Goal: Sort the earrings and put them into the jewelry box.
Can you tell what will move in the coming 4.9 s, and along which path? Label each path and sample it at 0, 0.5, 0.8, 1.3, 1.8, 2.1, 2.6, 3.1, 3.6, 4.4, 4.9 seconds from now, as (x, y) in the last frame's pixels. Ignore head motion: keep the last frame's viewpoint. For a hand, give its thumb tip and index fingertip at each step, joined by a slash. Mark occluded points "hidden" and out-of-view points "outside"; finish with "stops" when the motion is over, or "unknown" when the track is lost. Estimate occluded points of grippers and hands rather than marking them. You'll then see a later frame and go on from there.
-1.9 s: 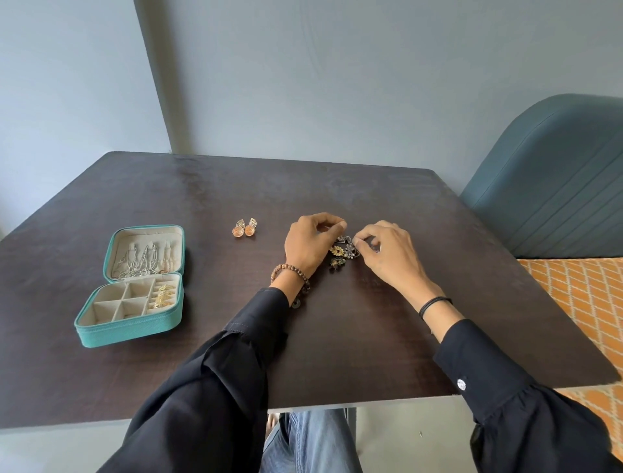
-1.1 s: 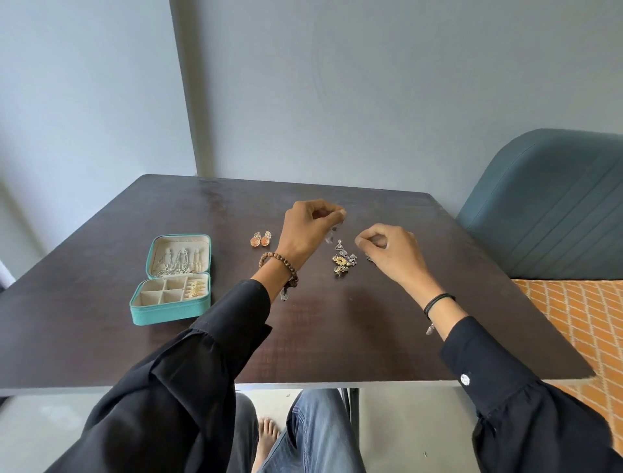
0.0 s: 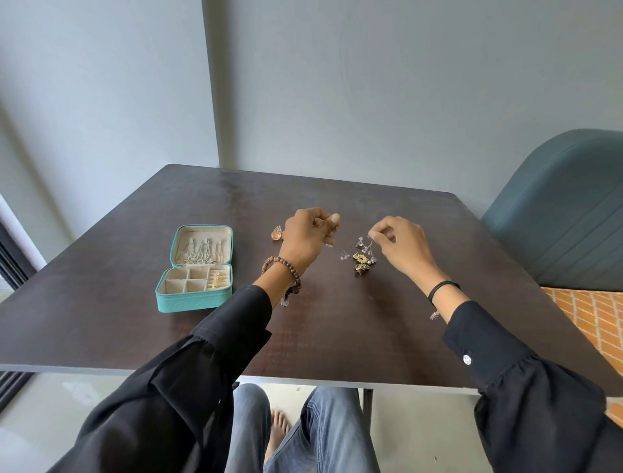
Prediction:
silver dangling earring: (342, 254) (343, 251) (341, 250) (327, 247) (319, 243) (306, 240) (312, 236) stops
silver dangling earring: (370, 250) (371, 236) (357, 241) (348, 247) (332, 241) (317, 235) (322, 235) (317, 235) (321, 234) stops
left hand: (334, 215)/(333, 228) (341, 210)/(341, 225) (347, 210)/(343, 219) (345, 219)/(339, 220) (329, 211)/(329, 209) (310, 209)/(315, 210) (313, 207)/(314, 209) (313, 214)/(314, 217) (312, 215)/(311, 216) (326, 221)/(327, 220) (349, 256)/(353, 247)
right hand: (374, 233)/(372, 237) (375, 216)/(374, 219) (357, 215)/(360, 220) (345, 213)/(355, 216) (337, 215)/(341, 209) (333, 219)/(328, 209) (333, 212)/(330, 210) (326, 218)/(325, 217) (322, 220)/(323, 220) (344, 219)/(345, 219) (366, 268)/(355, 263)

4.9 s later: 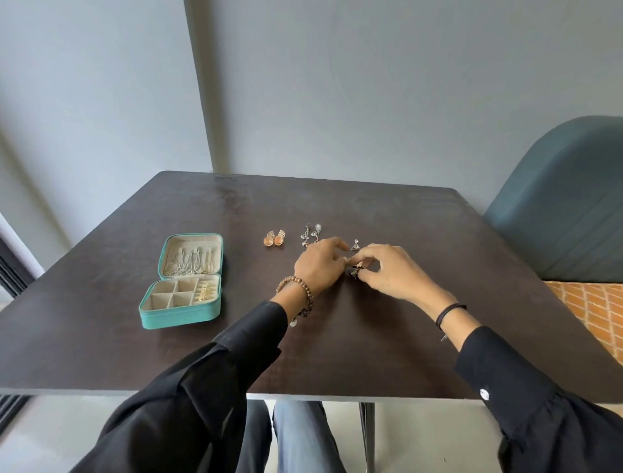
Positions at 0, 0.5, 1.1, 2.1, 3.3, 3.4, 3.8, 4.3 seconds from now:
green and gold earring: (351, 270) (353, 271) (343, 274) (301, 286) (296, 280) (296, 279) (289, 274) (280, 269)
green and gold earring: (358, 264) (359, 266) (364, 260) (337, 261) (321, 275) (321, 273) (314, 277) (305, 275)
left hand: (343, 260)/(348, 251) (350, 258)/(356, 258) (337, 269)/(340, 269) (305, 269)/(310, 271) (286, 270)/(298, 274) (279, 263)/(296, 273) (294, 276)/(293, 268) (280, 270)/(279, 259)
right hand: (360, 273)/(349, 268) (360, 274)/(357, 272) (363, 265)/(368, 268) (324, 265)/(319, 261) (325, 266)/(311, 268) (329, 259)/(311, 266) (314, 269)/(307, 263) (303, 271)/(305, 263)

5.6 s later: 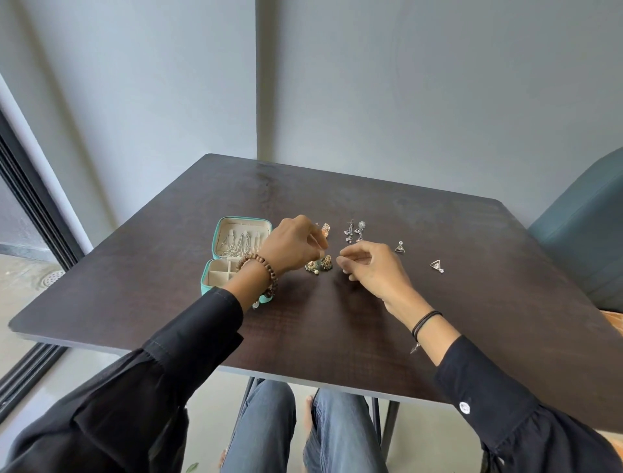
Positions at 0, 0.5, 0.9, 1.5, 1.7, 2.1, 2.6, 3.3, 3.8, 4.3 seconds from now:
left hand: (319, 253)/(324, 248) (390, 269)/(396, 268) (399, 268)/(400, 259) (407, 242)/(393, 236) (412, 248)/(397, 243) (407, 247)/(403, 247) (410, 247)/(413, 240) (422, 252)/(423, 253) (425, 256)/(426, 257) (390, 251)/(394, 253)
right hand: (339, 259)/(341, 256) (409, 273)/(412, 269) (446, 288)/(462, 275) (437, 270)/(441, 268) (438, 270)/(440, 269) (442, 272)/(441, 274) (454, 266)/(452, 269) (446, 267)/(443, 264) (433, 264)/(428, 259) (395, 256)/(395, 247)

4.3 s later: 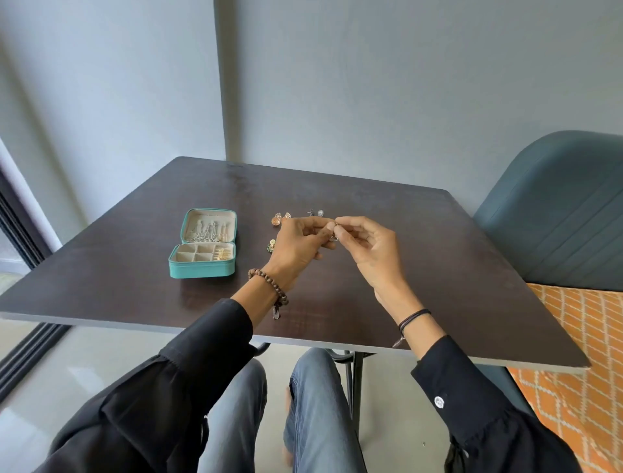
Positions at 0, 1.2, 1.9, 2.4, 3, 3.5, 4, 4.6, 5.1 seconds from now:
small silver triangular earring: hidden (268, 227) (235, 233) (189, 224) (188, 243) (188, 258) stops
small silver triangular earring: hidden (273, 223) (249, 228) (201, 228) hidden hidden hidden hidden hidden
left hand: (332, 226)/(337, 229) (263, 228)/(267, 222) (219, 217)/(237, 223) (182, 223)/(182, 219) (182, 244)/(183, 242) (169, 247)/(178, 243) (187, 230)/(193, 228) (262, 228)/(274, 227) (276, 238)/(268, 237)
right hand: (336, 230)/(337, 223) (282, 227)/(278, 219) (265, 213)/(251, 219) (205, 234)/(202, 226) (190, 254)/(186, 248) (198, 252)/(193, 247) (207, 239)/(205, 234) (297, 240)/(300, 237) (282, 237)/(288, 243)

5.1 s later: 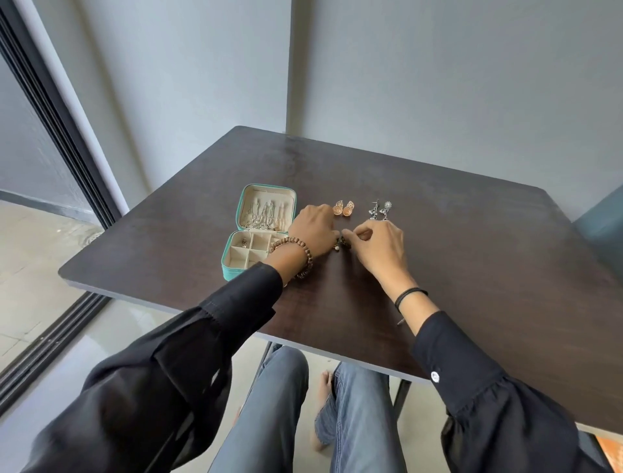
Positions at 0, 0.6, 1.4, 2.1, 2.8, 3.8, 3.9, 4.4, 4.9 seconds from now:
green and gold earring: (338, 242) (337, 236) (337, 224) (296, 218) hidden (254, 233) (257, 235) hidden hidden
green and gold earring: (347, 241) (349, 250) (361, 228) (318, 224) (263, 234) (260, 251) (260, 251) hidden hidden
left hand: (337, 230)/(328, 228) (347, 238)/(344, 239) (322, 199)/(344, 215) (285, 196)/(302, 205) (240, 218)/(241, 215) (253, 224)/(251, 220) (256, 224)/(253, 222) (266, 238)/(265, 236) (252, 221)/(257, 221)
right hand: (345, 230)/(351, 238) (354, 240)/(352, 240) (382, 201)/(357, 215) (319, 215)/(316, 211) (263, 233)/(262, 223) (268, 241)/(264, 228) (270, 238)/(267, 228) (275, 234)/(272, 227) (277, 234)/(272, 227)

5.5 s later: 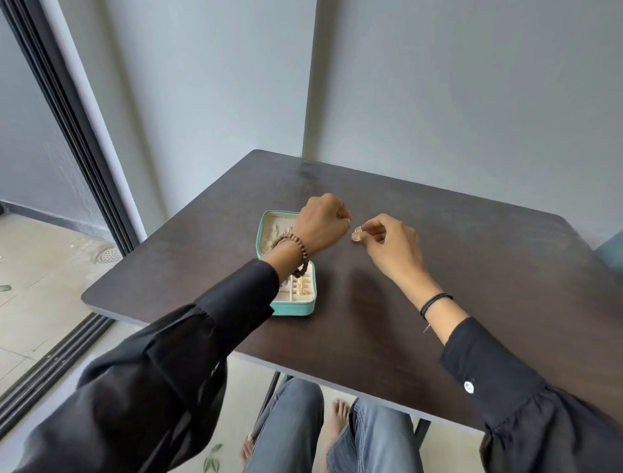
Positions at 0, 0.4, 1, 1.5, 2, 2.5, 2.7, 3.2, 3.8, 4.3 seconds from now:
orange and gold earring: (356, 236) (356, 236) (364, 230) (373, 224) (386, 229) (386, 224) (373, 229) (270, 251) (237, 274) (250, 281)
orange and gold earring: (357, 234) (357, 234) (367, 241) (384, 224) (404, 229) (408, 225) (395, 228) (296, 253) (248, 291) (258, 304)
left hand: (341, 221)/(348, 222) (358, 219)/(354, 223) (359, 233)/(353, 230) (375, 216)/(373, 222) (377, 206)/(386, 221) (370, 209)/(386, 215) (356, 214)/(375, 219) (273, 241)/(277, 233) (237, 260)/(240, 257) (247, 265)/(250, 262)
right hand: (364, 233)/(364, 230) (377, 220)/(376, 225) (366, 232)/(364, 237) (387, 216)/(378, 216) (418, 201)/(393, 221) (445, 182)/(397, 213) (427, 190)/(383, 215) (296, 253)/(298, 238) (261, 294)/(258, 275) (276, 294)/(270, 287)

